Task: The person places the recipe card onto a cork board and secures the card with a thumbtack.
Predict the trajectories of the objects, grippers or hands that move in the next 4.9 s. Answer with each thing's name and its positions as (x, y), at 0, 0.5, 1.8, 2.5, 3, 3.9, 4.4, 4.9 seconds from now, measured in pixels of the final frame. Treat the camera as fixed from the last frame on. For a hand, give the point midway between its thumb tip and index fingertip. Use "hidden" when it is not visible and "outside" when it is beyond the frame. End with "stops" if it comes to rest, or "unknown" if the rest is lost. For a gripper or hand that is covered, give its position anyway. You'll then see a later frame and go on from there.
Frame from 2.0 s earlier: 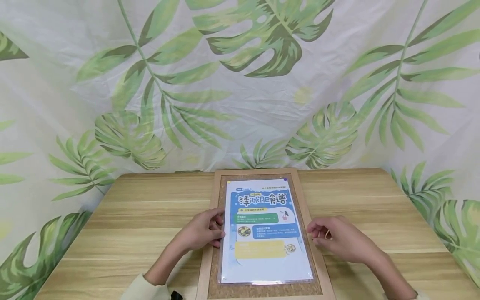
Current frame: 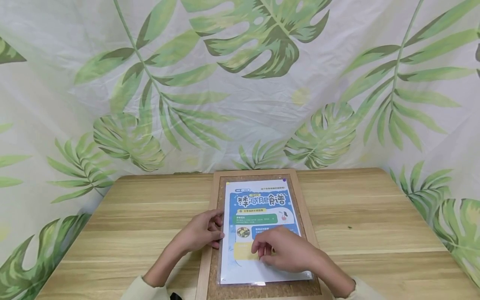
right hand: (250, 254) (237, 260) (213, 276) (213, 274) (213, 275) (234, 269) (243, 269) (243, 270)

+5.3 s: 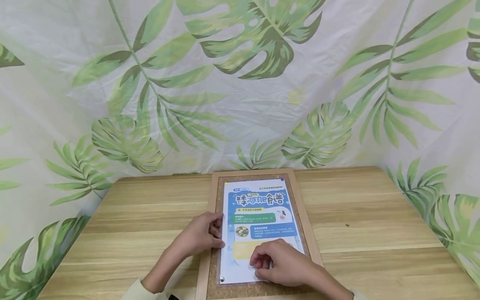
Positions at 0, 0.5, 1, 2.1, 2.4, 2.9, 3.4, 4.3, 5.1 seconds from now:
right hand: (245, 269) (249, 270) (273, 250) (333, 217) (337, 218) (336, 219) (336, 219) (331, 227) (322, 231)

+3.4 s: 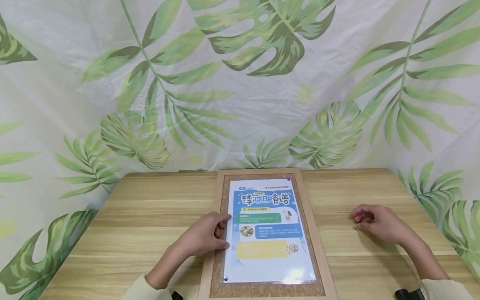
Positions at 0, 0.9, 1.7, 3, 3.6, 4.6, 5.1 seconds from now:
right hand: (343, 221) (338, 230) (329, 234) (301, 264) (297, 274) stops

